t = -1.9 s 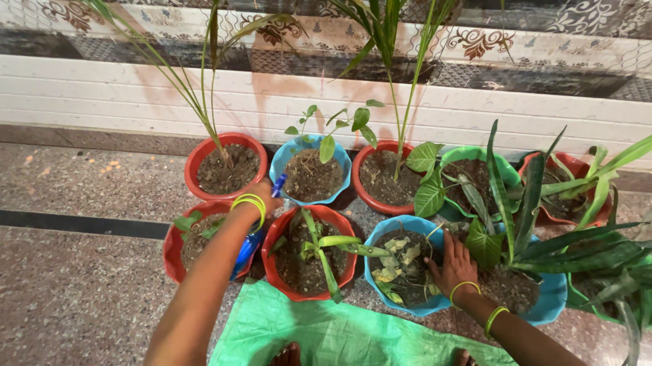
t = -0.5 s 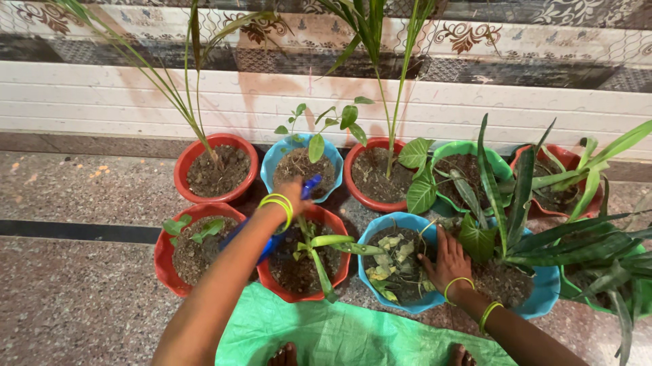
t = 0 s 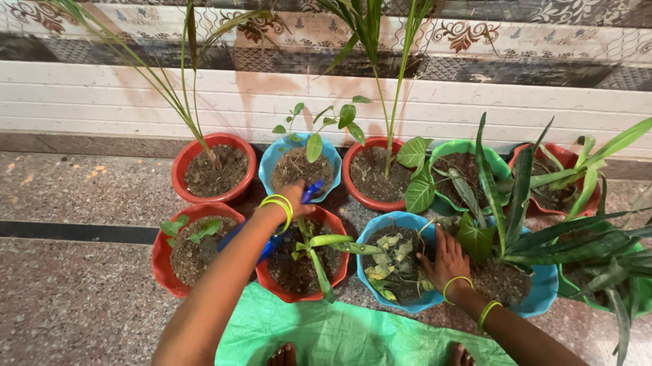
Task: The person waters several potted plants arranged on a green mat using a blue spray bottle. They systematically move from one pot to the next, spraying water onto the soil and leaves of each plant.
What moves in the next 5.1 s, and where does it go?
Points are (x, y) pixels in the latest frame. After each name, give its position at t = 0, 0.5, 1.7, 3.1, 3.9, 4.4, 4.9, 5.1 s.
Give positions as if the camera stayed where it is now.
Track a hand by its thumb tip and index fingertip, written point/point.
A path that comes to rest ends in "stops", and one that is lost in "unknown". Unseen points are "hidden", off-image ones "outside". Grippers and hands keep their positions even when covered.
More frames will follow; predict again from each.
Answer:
blue spray bottle: (265, 229) (243, 224) (280, 238) (266, 234) (253, 235) (250, 232) (264, 240) (259, 234)
left hand: (311, 210)/(300, 191) (295, 201)/(282, 184) (326, 216)/(317, 199) (315, 216)/(304, 199) (302, 216)/(292, 202) (300, 221)/(291, 208) (317, 228)/(308, 216) (312, 220)/(304, 204)

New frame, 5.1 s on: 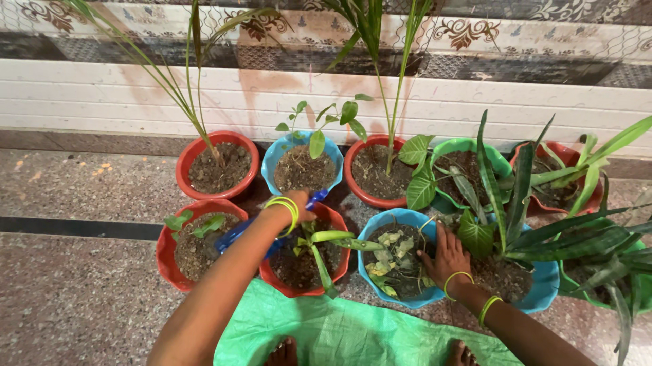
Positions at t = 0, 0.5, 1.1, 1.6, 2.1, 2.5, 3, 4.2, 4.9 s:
blue spray bottle: (261, 230) (259, 230) (231, 225) (265, 235) (262, 231) (258, 228) (271, 237) (236, 228) (241, 236)
left hand: (313, 217)/(306, 201) (310, 216)/(302, 198) (282, 205)/(271, 191) (315, 222)/(306, 208) (313, 218)/(304, 204) (309, 212)/(299, 198) (323, 225)/(315, 211) (290, 213)/(283, 196) (297, 224)/(289, 214)

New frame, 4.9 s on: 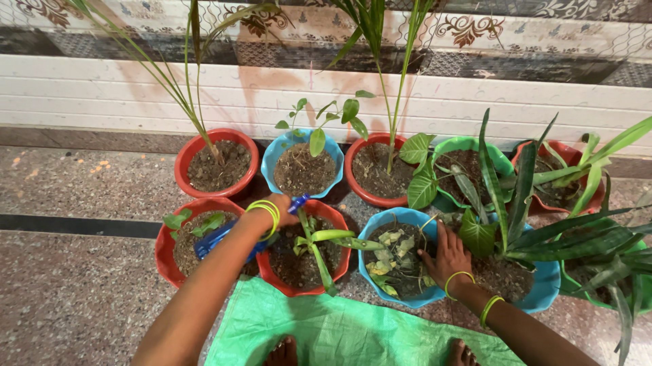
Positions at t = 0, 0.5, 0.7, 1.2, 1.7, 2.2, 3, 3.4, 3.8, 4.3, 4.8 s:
blue spray bottle: (240, 235) (264, 234) (271, 235) (280, 218) (302, 207) (352, 228) (434, 261) (474, 267) (451, 270) (467, 236) (472, 256)
left hand: (296, 223)/(288, 212) (317, 224)/(310, 205) (324, 223)/(318, 200) (332, 200)/(322, 181) (354, 189)/(340, 163) (398, 199)/(382, 178) (424, 206)/(406, 199) (377, 246)/(367, 229) (367, 236)/(367, 215) (375, 254)/(372, 218) (388, 263)/(371, 220)
right hand: (419, 252)/(440, 218) (419, 252)/(440, 219) (419, 252)/(441, 219) (418, 253)/(440, 219) (418, 257)/(440, 220) (417, 254)/(432, 220) (416, 221)/(415, 211) (430, 235)/(432, 221) (410, 248)/(407, 228) (425, 206)/(437, 194) (425, 230)/(435, 216)

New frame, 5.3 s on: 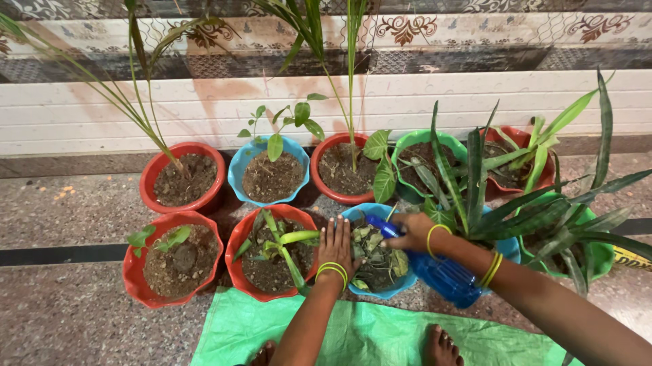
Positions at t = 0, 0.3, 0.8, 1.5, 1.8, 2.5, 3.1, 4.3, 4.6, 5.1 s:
blue spray bottle: (432, 266) (445, 231) (441, 200) (466, 184) (497, 174) (529, 174) (508, 175) (469, 220) (457, 240) (449, 271)
left hand: (363, 260)/(344, 219) (370, 255)/(344, 218) (426, 226)/(420, 220) (439, 224)/(432, 212) (459, 218)/(445, 191) (486, 213)/(469, 183) (479, 218)/(462, 192) (440, 233)/(433, 237) (422, 247)/(419, 252) (417, 279)/(417, 285)
right hand: (386, 245)/(394, 226) (405, 200)/(422, 189) (436, 152)/(437, 159) (480, 134)/(477, 141) (526, 122)/(506, 131) (568, 131)/(549, 139) (535, 125)/(523, 140) (494, 175)/(491, 183) (480, 200)/(484, 204) (468, 227)/(469, 234)

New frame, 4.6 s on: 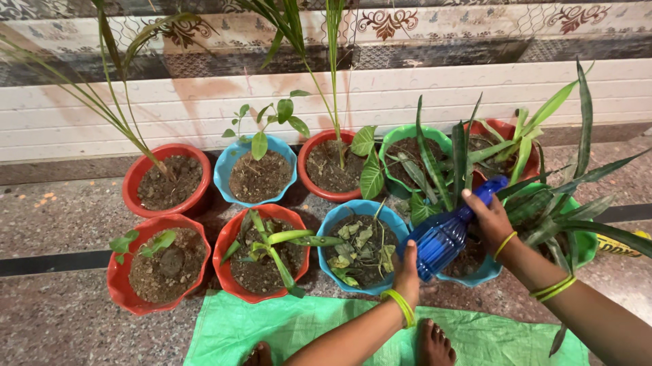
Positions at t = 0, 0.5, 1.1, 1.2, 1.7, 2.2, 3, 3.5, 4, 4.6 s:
blue spray bottle: (445, 235) (439, 265) (440, 261) (445, 257) (494, 218) (544, 224) (554, 210) (490, 203) (492, 202) (482, 201)
left hand: (411, 243)/(409, 248) (407, 275)/(407, 281) (409, 267)/(405, 272) (413, 261)/(407, 267) (459, 242)/(435, 214) (511, 259)/(486, 215) (511, 253)/(479, 210) (473, 237)/(449, 211) (470, 232)/(446, 212) (473, 238)/(437, 218)
right hand: (467, 193)/(471, 198) (456, 221)/(458, 228) (467, 219)/(469, 227) (473, 216)/(475, 225) (544, 185)/(535, 192) (593, 191)/(565, 197) (615, 165)/(594, 170) (507, 153)/(500, 166) (515, 156)/(506, 170) (503, 156)/(495, 171)

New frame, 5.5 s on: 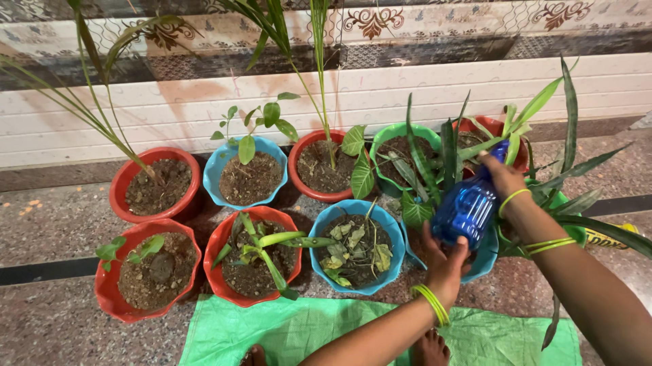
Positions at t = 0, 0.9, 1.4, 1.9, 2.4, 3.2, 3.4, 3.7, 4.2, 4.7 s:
blue spray bottle: (471, 203) (479, 202) (478, 190) (481, 176) (480, 182) (403, 203) (405, 212) (414, 220) (420, 236) (419, 295)
left hand: (462, 240)/(426, 225) (464, 243)/(438, 221) (465, 229)/(430, 206) (467, 221)/(436, 198) (465, 220)/(427, 196) (401, 239)/(391, 235) (404, 243)/(396, 242) (414, 249)/(399, 247) (424, 271)/(398, 262) (404, 315)/(385, 301)
right hand: (484, 155)/(481, 167) (494, 155)/(493, 167) (499, 144)/(497, 150) (514, 143)/(506, 156) (505, 139)/(500, 152) (390, 154)/(395, 156) (391, 164)/(395, 174) (402, 171)/(405, 183) (405, 186)/(406, 191) (430, 243)/(431, 252)

